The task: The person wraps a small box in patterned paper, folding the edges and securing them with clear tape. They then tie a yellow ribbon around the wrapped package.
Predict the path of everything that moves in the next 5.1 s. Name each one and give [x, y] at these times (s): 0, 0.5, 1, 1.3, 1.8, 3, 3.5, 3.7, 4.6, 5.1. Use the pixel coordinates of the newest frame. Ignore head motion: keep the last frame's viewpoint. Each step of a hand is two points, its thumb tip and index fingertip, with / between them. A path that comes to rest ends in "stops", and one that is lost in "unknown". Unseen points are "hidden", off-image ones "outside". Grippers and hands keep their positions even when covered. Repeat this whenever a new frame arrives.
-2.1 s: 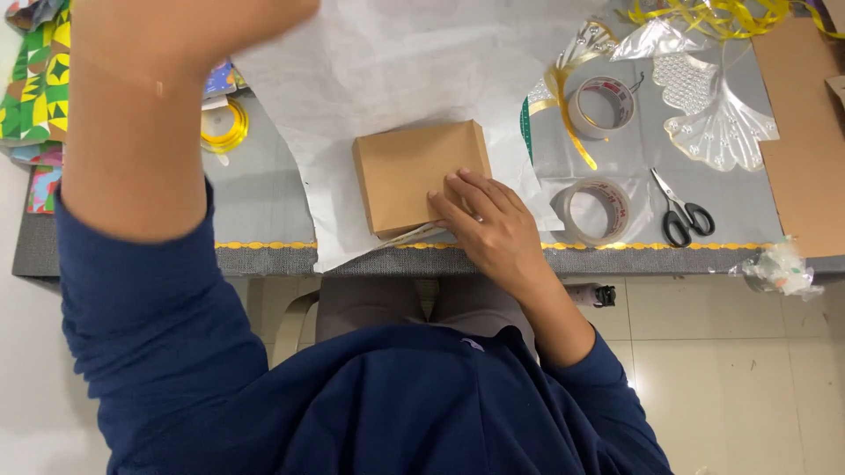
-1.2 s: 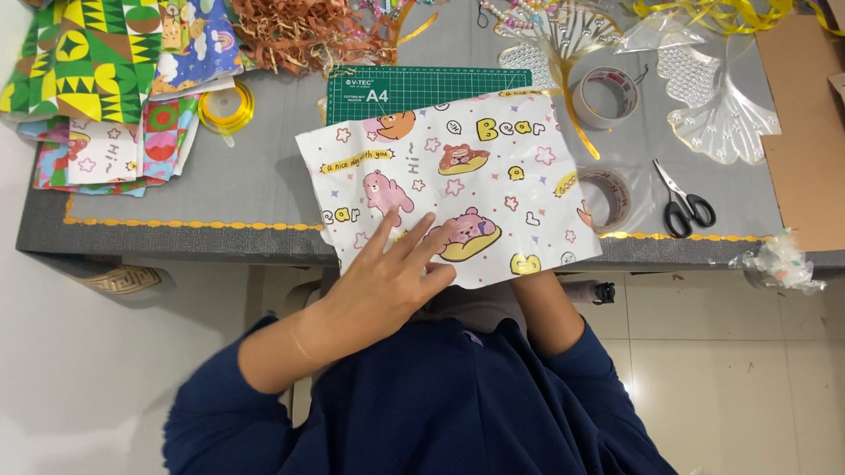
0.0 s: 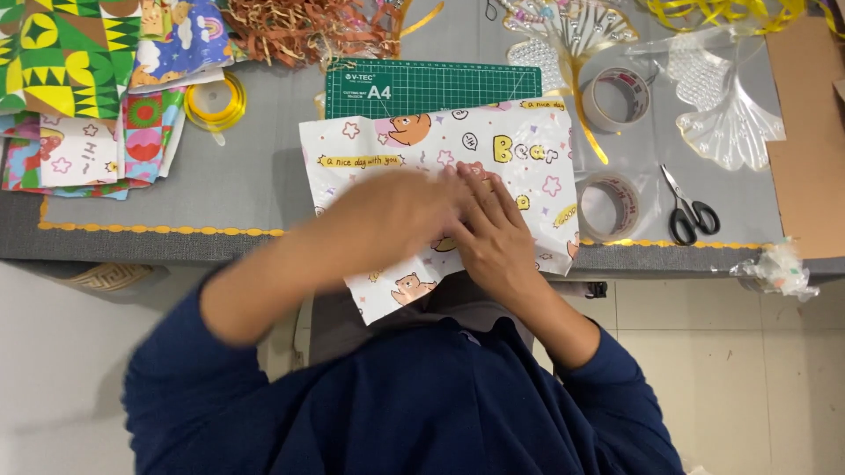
white bear-patterned wrapping paper: [442, 185] [443, 193] [429, 161] [428, 131] [393, 90] [436, 92] [436, 154] [439, 148] [443, 145] [445, 156]
left hand: [459, 219]/[452, 213] [449, 133]/[437, 100] [406, 147]/[393, 118] [362, 124]/[351, 92] [312, 72]/[305, 62] [382, 124]/[406, 124] [372, 254]/[379, 250] [434, 197]/[441, 183] [406, 227]/[400, 195] [385, 183]/[374, 188]
right hand: [451, 219]/[430, 203] [456, 230]/[426, 223] [470, 186]/[489, 158] [484, 208]/[499, 173] [529, 161]/[538, 136] [504, 139]/[473, 136] [445, 203]/[445, 201] [446, 200]/[444, 194] [465, 177]/[469, 171] [482, 167]/[488, 158]

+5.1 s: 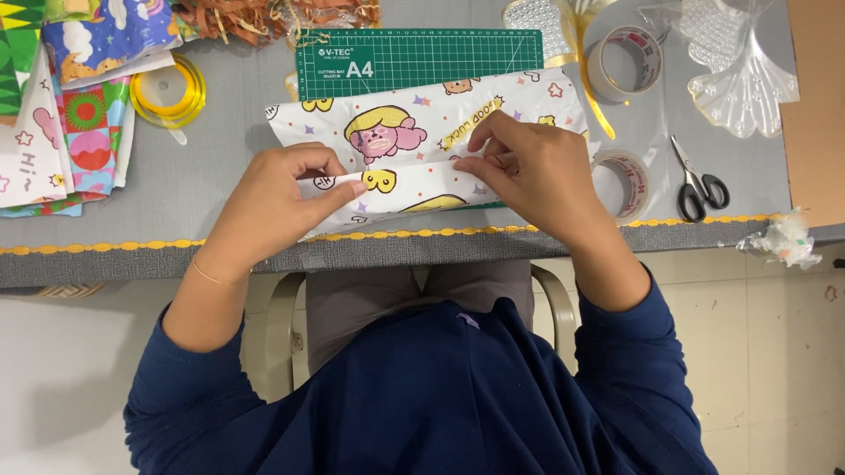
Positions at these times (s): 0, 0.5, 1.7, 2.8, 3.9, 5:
white bear-patterned wrapping paper: [425, 148] [423, 145] [422, 147] [435, 150] [423, 199] [423, 199]
roll of clear tape: [617, 185] [617, 185] [617, 185] [661, 209] [461, 302] [473, 310]
left hand: [357, 188]/[345, 194] [275, 182]/[252, 194] [423, 202]/[432, 188] [441, 216]/[460, 217] [457, 351]/[469, 320] [463, 363]/[477, 310]
right hand: [468, 161]/[475, 150] [462, 149]/[468, 148] [468, 191]/[452, 187] [629, 255]/[635, 249] [477, 353]/[464, 344] [464, 285]/[480, 269]

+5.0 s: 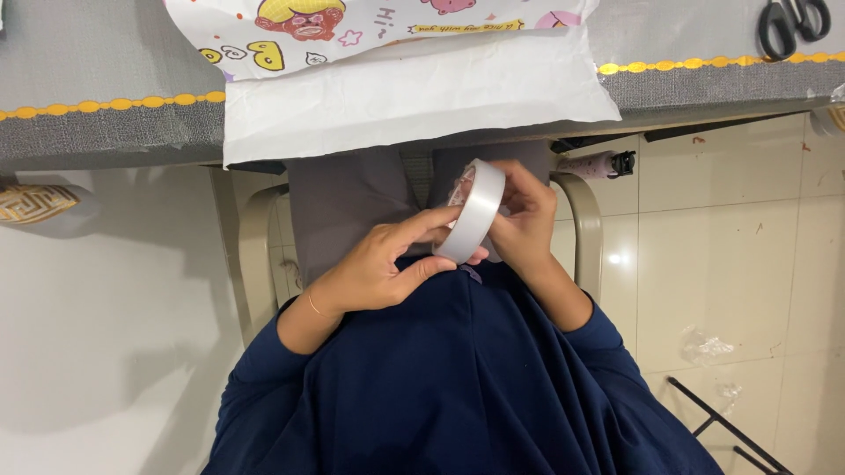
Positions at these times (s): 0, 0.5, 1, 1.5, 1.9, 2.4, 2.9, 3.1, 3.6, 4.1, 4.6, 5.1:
roll of clear tape: [470, 212] [469, 219] [473, 214] [443, 212] [440, 212] [444, 205] [601, 167] [665, 180] [679, 146] [655, 53] [637, 53] [632, 55]
black-handled scissors: [788, 16] [788, 16] [788, 16] [788, 16] [788, 16] [788, 16] [788, 16] [788, 16] [788, 16] [730, 17] [774, 55] [770, 42]
left hand: [458, 267]/[473, 207] [461, 269]/[472, 209] [465, 260]/[467, 218] [461, 248]/[451, 210] [466, 245]/[461, 214] [471, 239]/[464, 206] [592, 204]/[580, 118] [704, 145]/[688, 115] [712, 82]/[701, 78] outside outside outside
right hand: [462, 189]/[480, 171] [495, 203]/[478, 201] [493, 181]/[484, 184] [479, 220]/[471, 217] [472, 229]/[477, 216] [487, 203]/[485, 206] [637, 147]/[637, 150] [710, 126]/[705, 134] [747, 86]/[732, 69] [739, 46]/[756, 21] [758, 92]/[773, 22] [764, 65]/[756, 14]

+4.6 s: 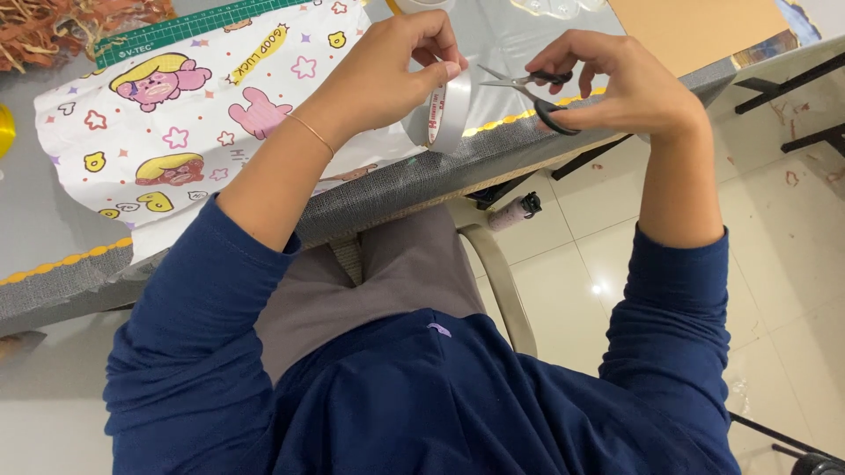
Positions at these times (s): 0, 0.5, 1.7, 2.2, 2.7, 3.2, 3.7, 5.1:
white bear-patterned wrapping paper: [218, 125] [218, 125] [218, 125] [218, 125] [218, 125] [218, 125] [245, 174] [257, 160]
roll of clear tape: [442, 112] [441, 114] [445, 103] [454, 113] [506, 124] stops
black-handled scissors: [535, 92] [519, 86] [549, 57] [534, 106] stops
small piece of clear tape: hidden hidden [448, 57] [438, 74] [400, 200] [408, 178] hidden [313, 173]
left hand: [456, 67]/[446, 71] [459, 66]/[449, 72] [441, 48]/[437, 46] [439, 63]/[424, 67] [365, 198]/[376, 209] [310, 296]/[340, 242] [302, 220]/[297, 213] [312, 205]/[321, 186]
right hand: [549, 115]/[533, 74] [540, 99]/[516, 73] [545, 73]/[557, 51] [464, 132]/[475, 124] [428, 184]/[431, 167] [401, 185]/[415, 191] [347, 243]/[315, 167] [316, 163]/[318, 162]

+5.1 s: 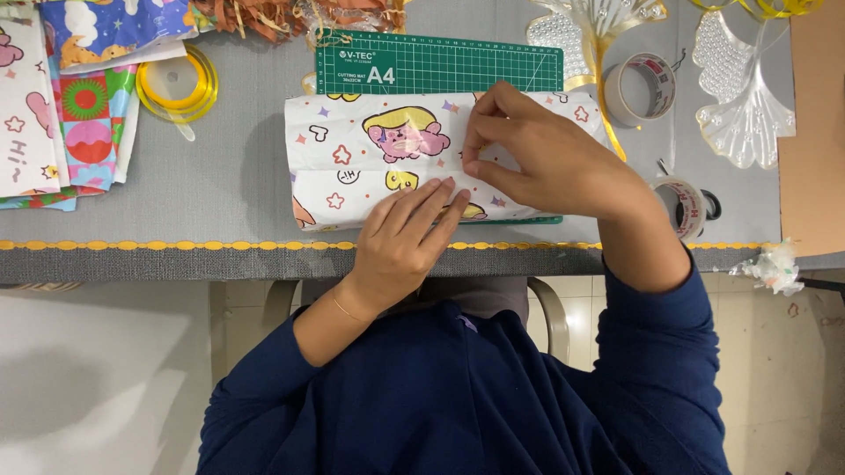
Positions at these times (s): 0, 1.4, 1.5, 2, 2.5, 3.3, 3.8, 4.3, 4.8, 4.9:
white bear-patterned wrapping paper: [442, 158] [446, 156] [448, 163] [449, 145] [460, 137] [471, 145] [460, 130] [459, 121] stops
left hand: [449, 209]/[466, 192] [389, 191]/[409, 175] [373, 183]/[371, 142] [404, 124]/[380, 65] [390, 202]/[393, 117] [419, 267]/[392, 156] [433, 253]/[404, 222] [434, 254]/[437, 212] [432, 216]/[443, 204] [430, 218]/[446, 209]
right hand: [472, 166]/[471, 164] [552, 135]/[533, 170] [533, 144]/[515, 147] [504, 118]/[502, 66] [501, 210]/[512, 130] [544, 237]/[560, 188] [487, 252]/[497, 224] [457, 244]/[491, 207] [461, 217]/[474, 219] [460, 220]/[472, 222]

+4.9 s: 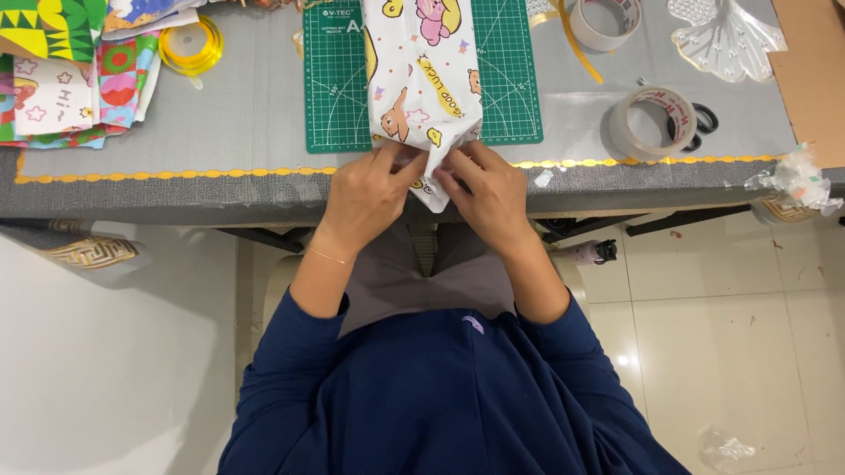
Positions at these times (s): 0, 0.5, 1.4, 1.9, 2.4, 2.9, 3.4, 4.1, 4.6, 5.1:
white bear-patterned wrapping paper: [422, 73] [423, 73] [414, 82] [413, 78] [413, 79] [413, 81] [408, 81] stops
left hand: [409, 166]/[422, 158] [436, 156]/[452, 150] [421, 142]/[429, 142] [421, 154]/[432, 136] [429, 154]/[445, 158] [433, 177]/[440, 175] [443, 202]/[438, 167] [433, 177]/[442, 170] [403, 125]/[417, 103] [405, 127]/[421, 103]
right hand: [437, 169]/[447, 169] [441, 174]/[439, 176] [436, 184]/[442, 203] [404, 194]/[431, 179] [427, 173]/[428, 161] [429, 191]/[420, 158] [419, 191]/[416, 162] [417, 190]/[414, 161] [408, 228]/[428, 173] [431, 156]/[428, 158]

